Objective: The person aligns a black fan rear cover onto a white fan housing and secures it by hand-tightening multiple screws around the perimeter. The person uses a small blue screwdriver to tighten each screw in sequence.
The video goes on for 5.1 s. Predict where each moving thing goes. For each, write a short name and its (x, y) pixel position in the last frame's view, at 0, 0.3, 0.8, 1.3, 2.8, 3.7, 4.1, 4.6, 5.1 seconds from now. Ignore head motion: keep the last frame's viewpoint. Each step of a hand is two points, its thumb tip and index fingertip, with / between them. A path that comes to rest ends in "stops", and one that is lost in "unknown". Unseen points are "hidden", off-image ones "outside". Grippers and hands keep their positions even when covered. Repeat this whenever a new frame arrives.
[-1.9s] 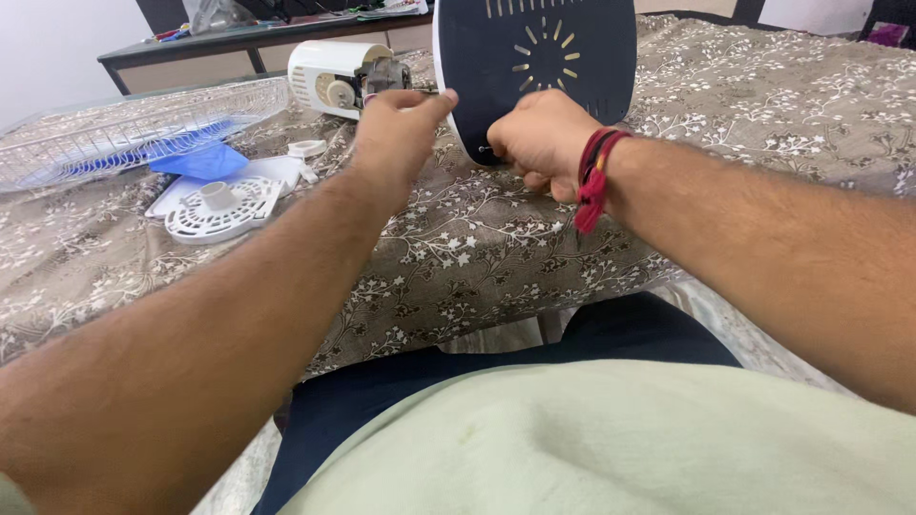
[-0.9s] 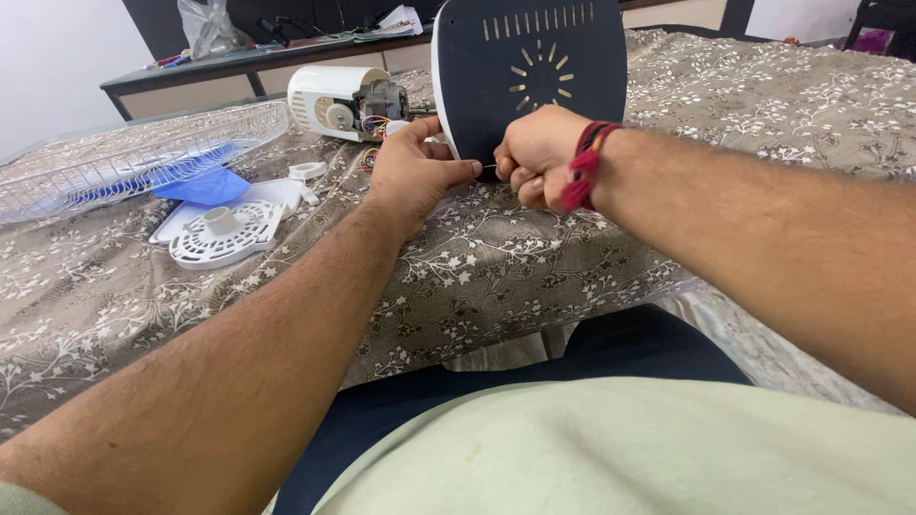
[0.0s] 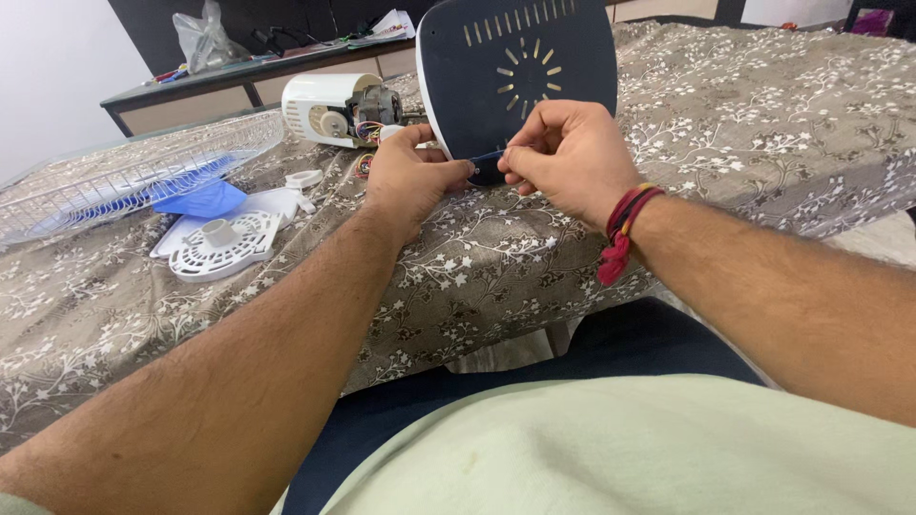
small blue screwdriver: (490, 154) (491, 167) (490, 168) (490, 170) (527, 180) (487, 174) stops
right hand: (507, 152)/(511, 154) (508, 167)/(522, 172) (510, 164)/(521, 171) (509, 167)/(520, 173) (547, 177)/(546, 181) (513, 182)/(509, 187) (514, 179)/(509, 184) (510, 177)/(506, 181) (504, 175)/(506, 172)

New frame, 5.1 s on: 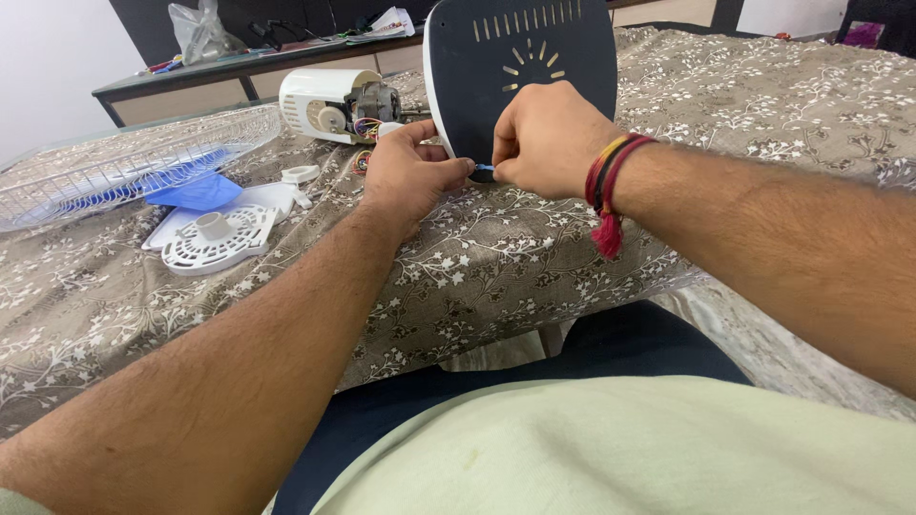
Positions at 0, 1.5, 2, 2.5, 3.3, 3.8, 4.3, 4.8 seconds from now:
small blue screwdriver: (487, 167) (487, 168) (486, 169) (482, 168) (498, 162) (549, 160) (601, 158) (601, 158)
right hand: (503, 173)/(505, 169) (504, 168)/(502, 174) (501, 163)/(497, 165) (496, 166)/(495, 169) (512, 159)/(502, 173) (494, 167)/(495, 156) (482, 169)/(489, 167) (483, 170)/(486, 166)

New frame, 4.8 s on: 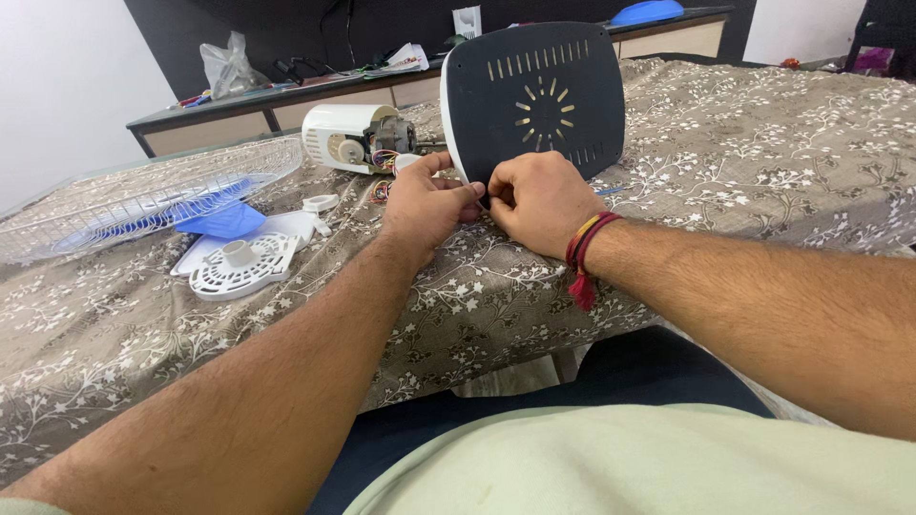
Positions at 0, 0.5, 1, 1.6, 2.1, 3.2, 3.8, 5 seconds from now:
right hand: (493, 202)/(495, 197) (493, 206)/(499, 195) (492, 202)/(505, 200) (487, 196)/(502, 194) (494, 202)/(503, 201) (488, 202)/(502, 201) (492, 195)/(496, 192) (591, 199)/(581, 195)

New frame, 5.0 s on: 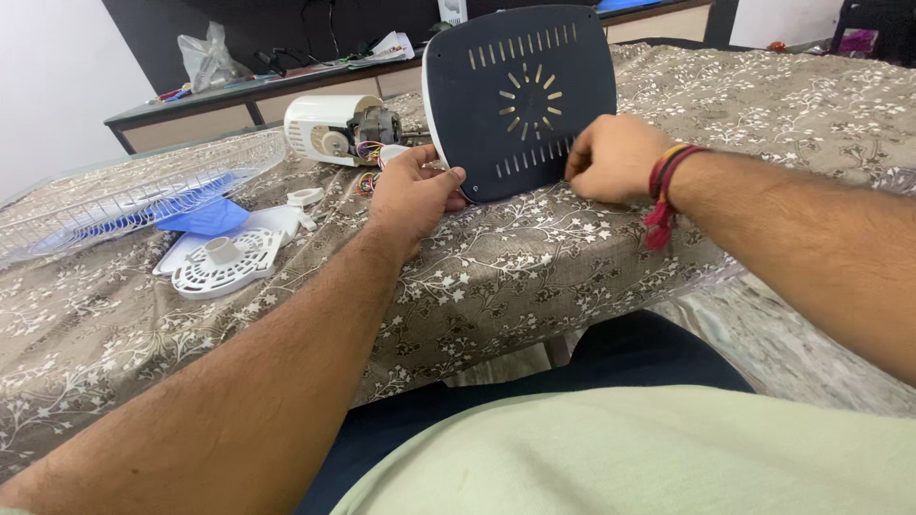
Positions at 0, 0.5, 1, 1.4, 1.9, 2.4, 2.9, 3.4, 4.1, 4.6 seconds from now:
small blue screwdriver: hidden (559, 174) (486, 182) (478, 190) (479, 190) (480, 189) (481, 189) (482, 189) (491, 182) (490, 175)
right hand: (585, 185)/(575, 181) (585, 169)/(579, 173) (508, 192)/(497, 182) (500, 203)/(494, 196) (502, 199)/(498, 192) (498, 187)/(504, 186) (480, 191)/(488, 195) (492, 186)/(496, 188) (506, 187)/(498, 184) (513, 164)/(519, 162)

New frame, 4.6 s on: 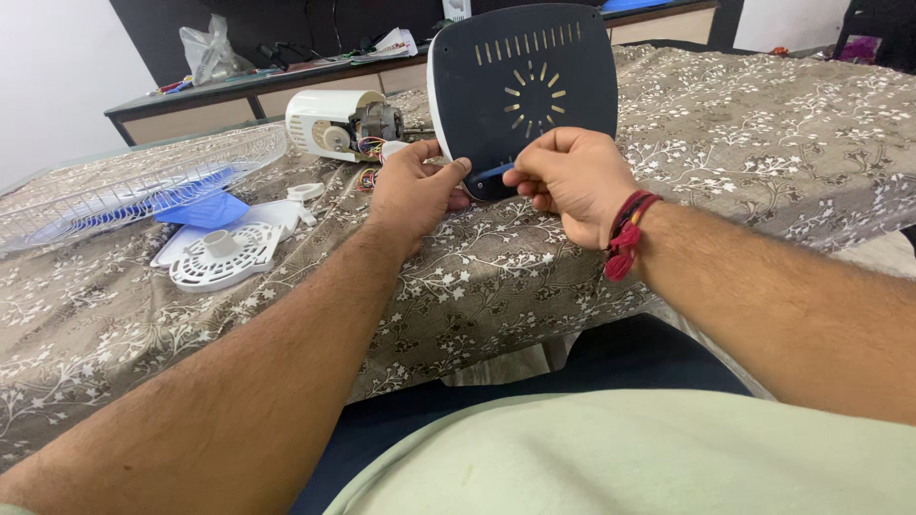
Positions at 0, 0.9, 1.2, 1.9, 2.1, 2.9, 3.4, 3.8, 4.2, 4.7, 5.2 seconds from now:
left hand: (466, 164)/(452, 148) (465, 162)/(453, 147) (465, 162)/(453, 147) (466, 162)/(454, 147) (466, 163)/(453, 146) (475, 185)/(457, 148) (466, 165)/(457, 147) stops
right hand: (518, 163)/(524, 161) (532, 166)/(540, 166) (532, 167)/(538, 168) (532, 167)/(538, 168) (533, 169)/(539, 166) (523, 186)/(519, 179) (529, 186)/(528, 180) stops

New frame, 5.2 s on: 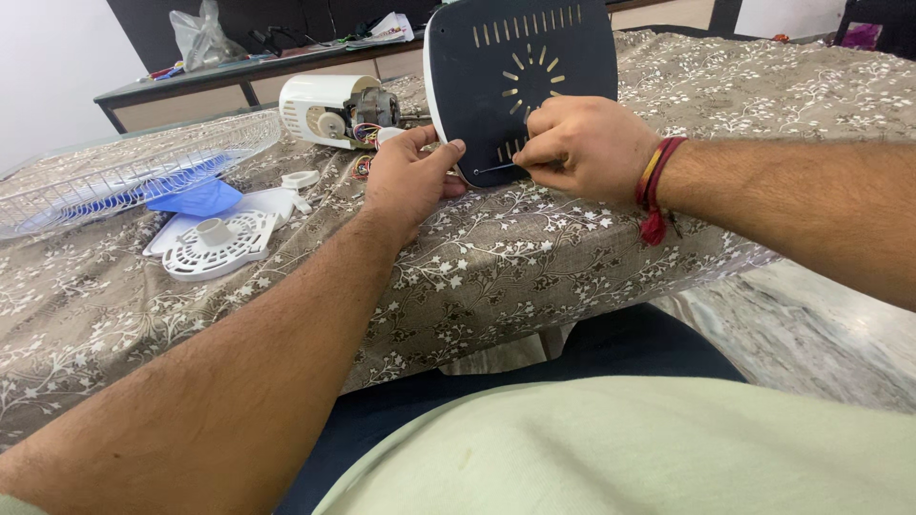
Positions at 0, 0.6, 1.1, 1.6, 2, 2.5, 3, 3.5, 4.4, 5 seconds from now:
right hand: (531, 174)/(529, 168) (524, 194)/(520, 193) (531, 168)/(528, 171) (513, 170)/(514, 164) (509, 179)/(514, 186) (509, 181)/(512, 190) (512, 172)/(516, 171) (499, 174)/(502, 183) (501, 170)/(501, 178) (521, 161)/(518, 173)

